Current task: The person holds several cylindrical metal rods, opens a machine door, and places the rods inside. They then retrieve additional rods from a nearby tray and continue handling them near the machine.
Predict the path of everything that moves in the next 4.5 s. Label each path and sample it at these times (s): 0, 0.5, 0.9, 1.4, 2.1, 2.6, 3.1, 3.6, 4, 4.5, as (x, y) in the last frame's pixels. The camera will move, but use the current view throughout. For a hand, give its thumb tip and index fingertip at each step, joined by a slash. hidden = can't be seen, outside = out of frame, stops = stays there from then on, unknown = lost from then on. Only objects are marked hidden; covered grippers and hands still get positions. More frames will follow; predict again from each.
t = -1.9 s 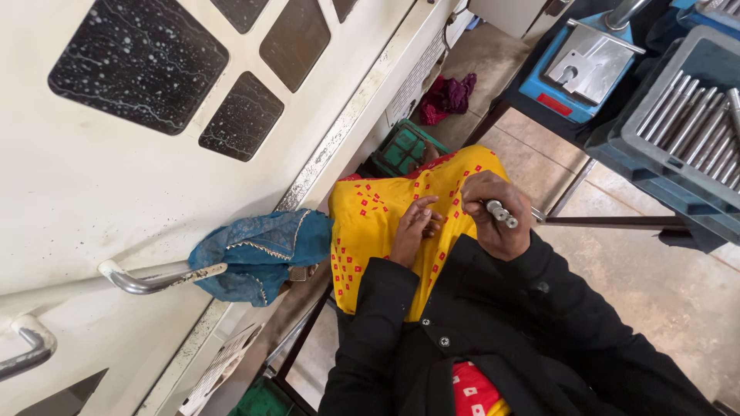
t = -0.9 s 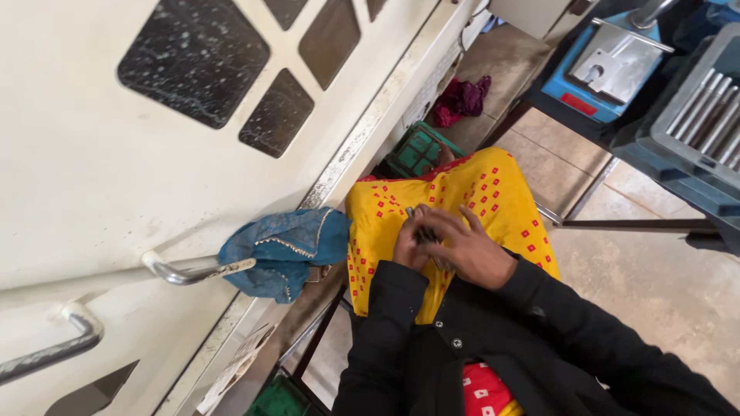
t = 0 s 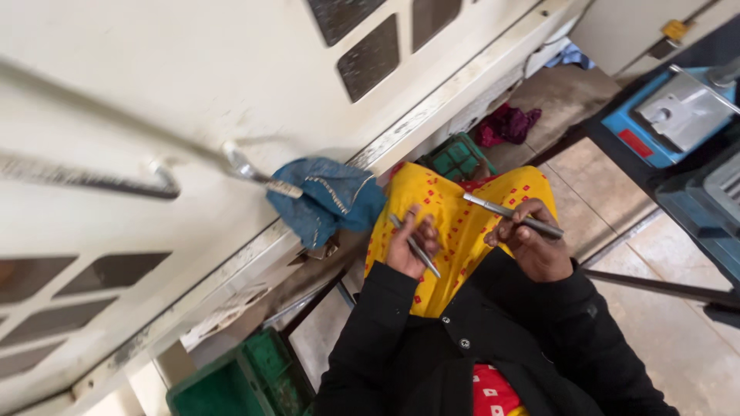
short steel rod with stepped tip: (414, 245) (390, 308) (310, 295) (163, 265) (196, 257) (219, 242) (228, 232) (258, 222) (252, 234) (255, 231)
long steel rod with stepped tip: (513, 216) (442, 248) (379, 223) (169, 147) (125, 155) (139, 159) (159, 143) (186, 118) (293, 150) hidden
left hand: (405, 216)/(416, 209) (384, 276)/(408, 268) (306, 275)/(334, 267) (153, 242)/(182, 231) (194, 229)/(195, 218) (223, 230)/(210, 224) (233, 225)/(217, 218) (260, 212)/(241, 208) (255, 221)/(235, 214) (260, 226)/(239, 214)
right hand: (516, 232)/(513, 223) (399, 278)/(410, 270) (331, 263)/(345, 250) (139, 202)/(139, 202) (105, 207)/(88, 205) (115, 206)/(85, 211) (124, 195)/(117, 197) (153, 170)/(162, 159) (268, 148)/(275, 145) unknown

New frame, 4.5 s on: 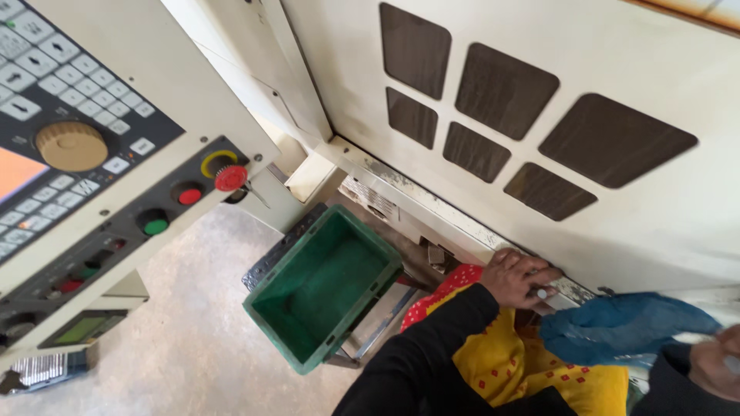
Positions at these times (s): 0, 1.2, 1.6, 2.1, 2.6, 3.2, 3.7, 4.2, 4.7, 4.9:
short steel rod with stepped tip: (545, 292) (557, 343) (654, 307) (666, 314) (659, 303) (657, 301) (645, 304) (645, 319) (659, 317) (662, 315)
long steel rod with stepped tip: hidden outside (729, 325) outside (739, 319) (729, 322) (726, 345) (720, 350) (734, 346) (739, 350)
left hand: (550, 293)/(556, 275) (548, 300)/(594, 340) (639, 274)/outside (643, 293)/outside (647, 288)/outside (642, 288)/outside (625, 287)/(728, 302) (634, 297)/(724, 288) (633, 294)/(739, 318) (628, 289)/outside

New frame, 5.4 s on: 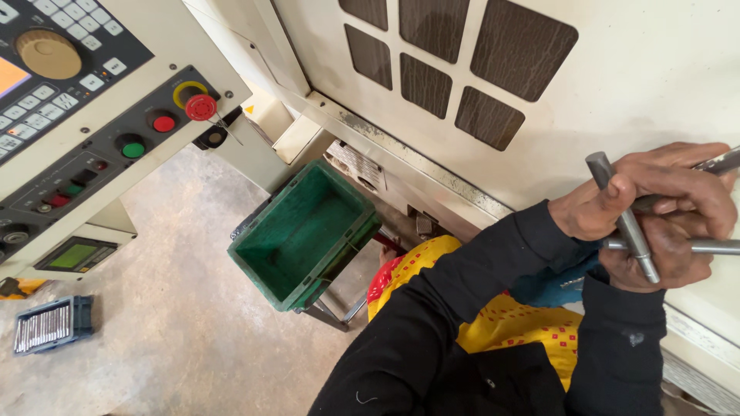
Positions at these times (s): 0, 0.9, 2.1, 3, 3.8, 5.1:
short steel rod with stepped tip: (622, 217) (620, 211) (615, 204) (613, 197) (609, 184) (619, 189)
long steel rod with stepped tip: (690, 246) (687, 238) (682, 228) (688, 217) (697, 217) (707, 216)
left hand: (599, 185)/(702, 221) (604, 191)/(705, 217) (608, 184)/(700, 209) (581, 167)/(678, 197) (588, 147)/(674, 203) (610, 159)/(688, 205)
right hand: (632, 211)/(638, 202) (626, 221)/(634, 217) (659, 207)/(651, 163) (593, 196)/(615, 196) (614, 195)/(614, 201) (608, 193)/(613, 208)

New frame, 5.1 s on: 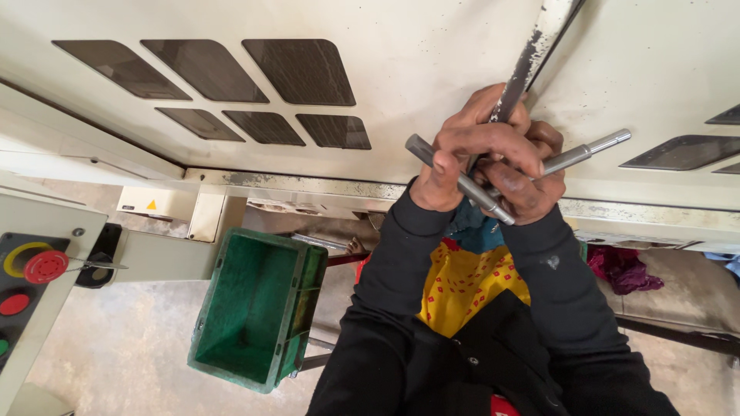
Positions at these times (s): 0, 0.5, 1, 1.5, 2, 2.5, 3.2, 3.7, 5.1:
short steel rod with stepped tip: (460, 179) (464, 176) (452, 177) (433, 177) (421, 173) stops
cream sliding machine door with long handle: (289, 72) (298, 76) (288, 76) (256, 72) (251, 73) stops
cream sliding machine door with speckled windows: (661, 86) (661, 86) (677, 88) (673, 90) (675, 93) (671, 92) stops
left hand: (432, 161)/(526, 169) (435, 157)/(530, 169) (429, 157)/(519, 166) (390, 161)/(486, 149) (376, 161)/(471, 146) stops
right hand: (476, 168)/(483, 182) (480, 161)/(486, 174) (474, 169)/(486, 175) (473, 169)/(488, 166) stops

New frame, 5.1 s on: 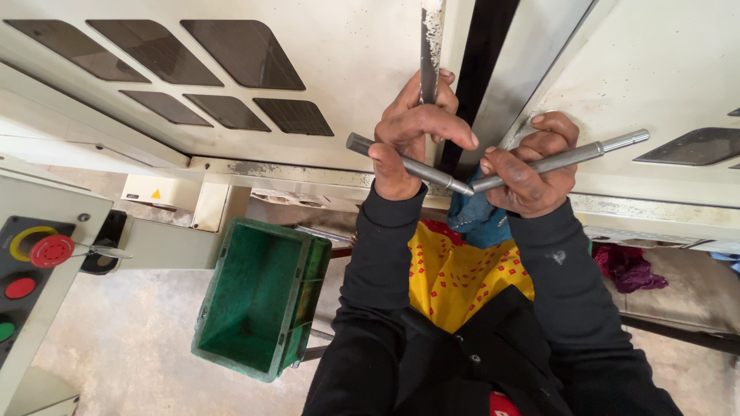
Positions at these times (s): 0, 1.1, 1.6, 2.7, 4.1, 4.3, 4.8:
short steel rod with stepped tip: (410, 164) (400, 159) (390, 160) (388, 162) (392, 161) stops
long steel rod with stepped tip: (560, 161) (569, 162) (581, 163) (586, 166) stops
cream sliding machine door with long handle: (234, 57) (232, 51) (213, 53) (208, 53) (213, 49) stops
cream sliding machine door with speckled windows: (673, 80) (679, 83) (695, 84) (704, 88) stops
left hand: (358, 152)/(468, 138) (355, 143)/(462, 140) (339, 145)/(441, 136) (335, 151)/(436, 133) (339, 151)/(440, 134) stops
right hand: (478, 152)/(488, 156) (489, 153)/(497, 158) (495, 153)/(506, 159) (499, 156)/(508, 162) stops

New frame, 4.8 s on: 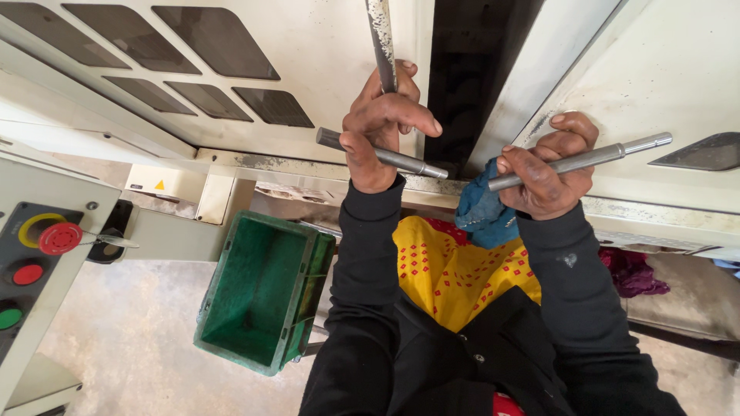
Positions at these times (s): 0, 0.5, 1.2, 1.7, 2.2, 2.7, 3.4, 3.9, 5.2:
cream sliding machine door with speckled windows: (686, 82) (683, 83) (679, 84) (677, 84) (674, 83) (672, 84) (671, 82) (669, 85) (662, 87)

